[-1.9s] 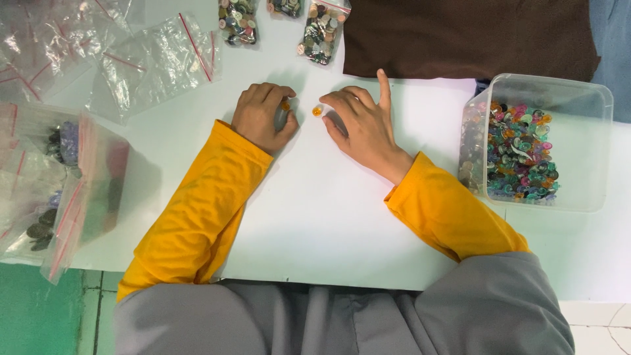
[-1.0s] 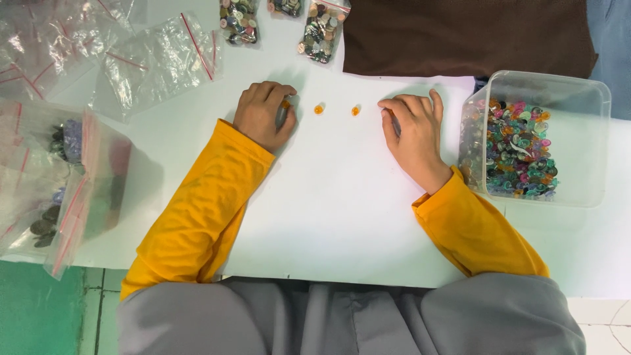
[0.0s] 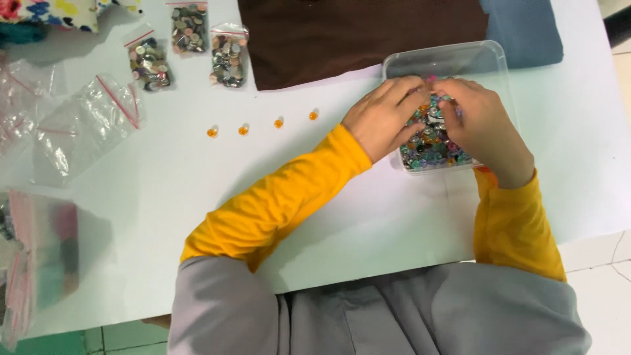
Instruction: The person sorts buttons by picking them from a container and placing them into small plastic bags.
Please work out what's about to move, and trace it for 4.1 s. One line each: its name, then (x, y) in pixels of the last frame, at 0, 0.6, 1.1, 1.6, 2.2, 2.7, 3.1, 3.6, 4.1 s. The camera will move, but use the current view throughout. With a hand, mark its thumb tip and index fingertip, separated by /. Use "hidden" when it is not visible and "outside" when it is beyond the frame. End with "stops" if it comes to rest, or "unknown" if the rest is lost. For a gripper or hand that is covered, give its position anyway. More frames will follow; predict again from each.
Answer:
translucent orange button: hidden hidden (430, 95) (348, 116) (270, 135) (278, 131) (284, 127) (283, 128) hidden
translucent orange button: hidden hidden (456, 80) (380, 105) (303, 130) (307, 124) (308, 124) (308, 127) hidden
left hand: (419, 125)/(429, 89) (394, 120)/(396, 113) (435, 98)/(441, 92) (311, 136)/(315, 130) (274, 136)/(267, 131) (280, 136)/(271, 117) (279, 138)/(274, 121) (279, 138)/(274, 122) (311, 135)/(310, 119)
right hand: (448, 103)/(430, 90) (427, 108)/(424, 107) (459, 81)/(454, 75) (345, 182)/(340, 185) (300, 132)/(301, 128) (304, 128)/(296, 112) (304, 128)/(298, 115) (304, 131)/(297, 113) (335, 149)/(327, 140)

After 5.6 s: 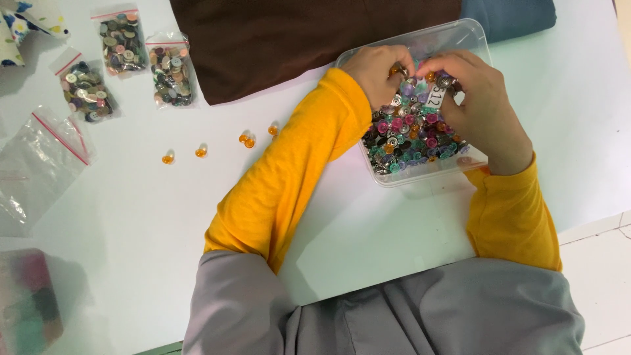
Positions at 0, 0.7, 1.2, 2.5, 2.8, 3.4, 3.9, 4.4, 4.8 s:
left hand: (396, 73)/(412, 72) (386, 103)/(390, 91) (384, 102)/(400, 72) (406, 77)/(401, 78) (383, 98)/(398, 75) (387, 101)/(396, 90) (407, 85)/(410, 78) (404, 72)/(397, 76) (411, 96)/(416, 87)
right hand: (455, 95)/(419, 73) (409, 125)/(404, 88) (427, 91)/(415, 61) (434, 99)/(418, 110) (430, 92)/(412, 82) (425, 114)/(416, 107) (425, 106)/(415, 102) (410, 104)/(411, 104) (411, 94)/(427, 108)

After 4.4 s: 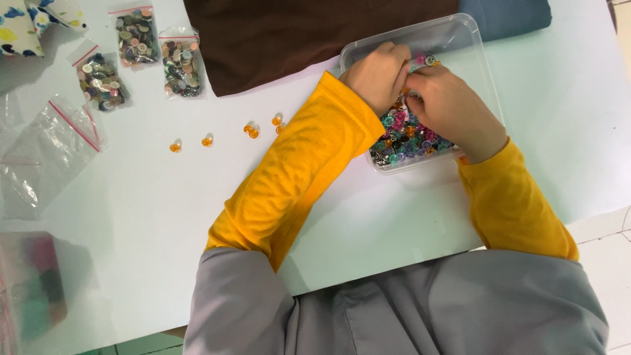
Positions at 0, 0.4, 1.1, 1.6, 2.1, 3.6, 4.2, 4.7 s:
translucent orange button: hidden (409, 75) (176, 151) (166, 164) (166, 164) (181, 157) (186, 152) (186, 152)
translucent orange button: hidden hidden (293, 132) (247, 141) (210, 149) (218, 141) stops
left hand: (405, 65)/(399, 69) (410, 82)/(415, 73) (181, 154)/(169, 144) (172, 164)/(168, 159) (177, 168)/(159, 139) (179, 159)/(165, 135) (403, 116)/(425, 68) (397, 133)/(397, 87)
right hand: (410, 97)/(412, 96) (412, 86)/(427, 99) (286, 147)/(269, 134) (205, 158)/(192, 157) (192, 158)/(182, 144) (234, 158)/(224, 144) (412, 124)/(421, 72) (395, 144)/(403, 99)

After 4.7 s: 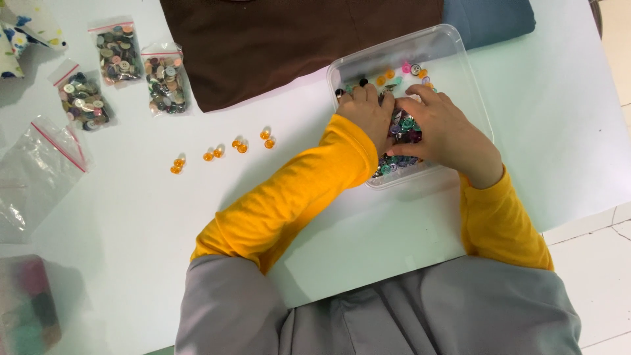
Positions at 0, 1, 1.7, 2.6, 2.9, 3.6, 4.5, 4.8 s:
translucent orange button: hidden hidden hidden hidden hidden hidden (160, 176) (129, 181)
left hand: (388, 141)/(387, 95) (387, 88)/(396, 62) (370, 108)/(371, 111) (373, 99)/(377, 97) (380, 101)/(379, 102) (402, 111)/(381, 113) (121, 185)/(110, 180) (129, 191)/(128, 187)
right hand: (386, 155)/(392, 108) (422, 99)/(417, 83) (408, 138)/(403, 99) (417, 114)/(402, 103) (411, 120)/(406, 113) (403, 132)/(407, 124) (172, 180)/(149, 176) (133, 180)/(121, 182)

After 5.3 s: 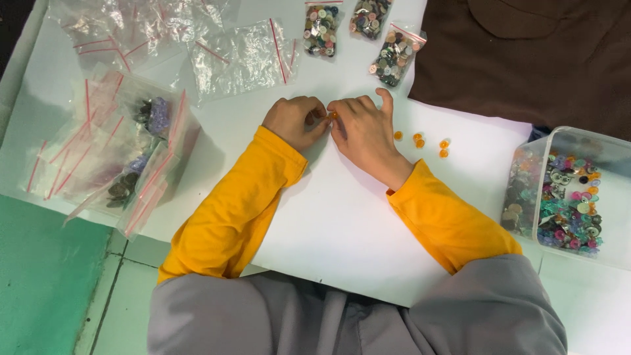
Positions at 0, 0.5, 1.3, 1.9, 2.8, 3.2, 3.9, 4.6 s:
small clear zip bag: hidden (273, 70) (279, 70) (297, 74) (326, 112) (321, 112) (323, 120) (320, 123)
left hand: (325, 122)/(322, 116) (266, 101)/(258, 91) (283, 103)/(278, 77) (291, 95)/(293, 100) (331, 102)/(323, 88) (325, 94)/(318, 96) (306, 103)/(342, 86) (313, 93)/(349, 94)
right hand: (335, 120)/(331, 111) (294, 104)/(287, 83) (295, 110)/(294, 94) (316, 115)/(307, 106) (332, 95)/(338, 99) (341, 94)/(348, 87) (350, 89)/(348, 92) (340, 104)/(344, 100)

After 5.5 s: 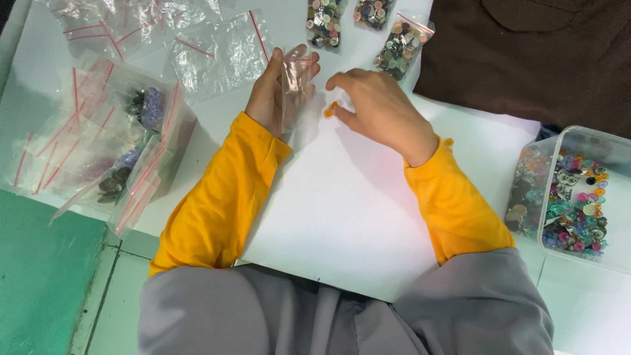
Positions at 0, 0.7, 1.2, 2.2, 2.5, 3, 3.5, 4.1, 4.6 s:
small clear zip bag: (297, 95) (327, 118) (309, 105) (386, 137) (384, 121) (369, 101) (383, 135) (375, 106) (387, 125)
translucent orange button: (333, 106) (341, 90) (317, 136) hidden hidden hidden hidden hidden hidden
translucent orange button: (402, 133) (402, 133) (363, 121) (426, 108) hidden hidden hidden hidden hidden
translucent orange button: (418, 136) (418, 136) (418, 136) (418, 136) (418, 136) (403, 124) (412, 113) hidden hidden
translucent orange button: (449, 142) (449, 142) (449, 142) (449, 142) (449, 142) (449, 142) (449, 142) (449, 115) (449, 90)
translucent orange button: hidden hidden hidden hidden hidden (411, 127) (427, 116) hidden hidden
translucent orange button: (440, 148) (440, 148) (440, 148) (440, 148) (440, 148) hidden hidden hidden (441, 92)
translucent orange button: (328, 112) (335, 91) (311, 134) hidden hidden hidden hidden hidden hidden
translucent orange button: (374, 132) (374, 132) (356, 127) (453, 114) hidden hidden hidden hidden hidden
left hand: (276, 50)/(303, 47) (320, 96)/(344, 99) (291, 67)/(324, 69) (389, 108)/(415, 122) (379, 83)/(409, 93) (358, 63)/(386, 66) (388, 110)/(416, 120) (364, 66)/(391, 70) (384, 98)/(416, 103)
right hand: (335, 108)/(330, 90) (332, 95)/(328, 89) (360, 125)/(357, 110) (419, 115)/(424, 108) (445, 84)/(433, 85) (408, 128)/(402, 128) (410, 119)/(408, 112) (422, 139)/(415, 126) (438, 95)/(450, 86)

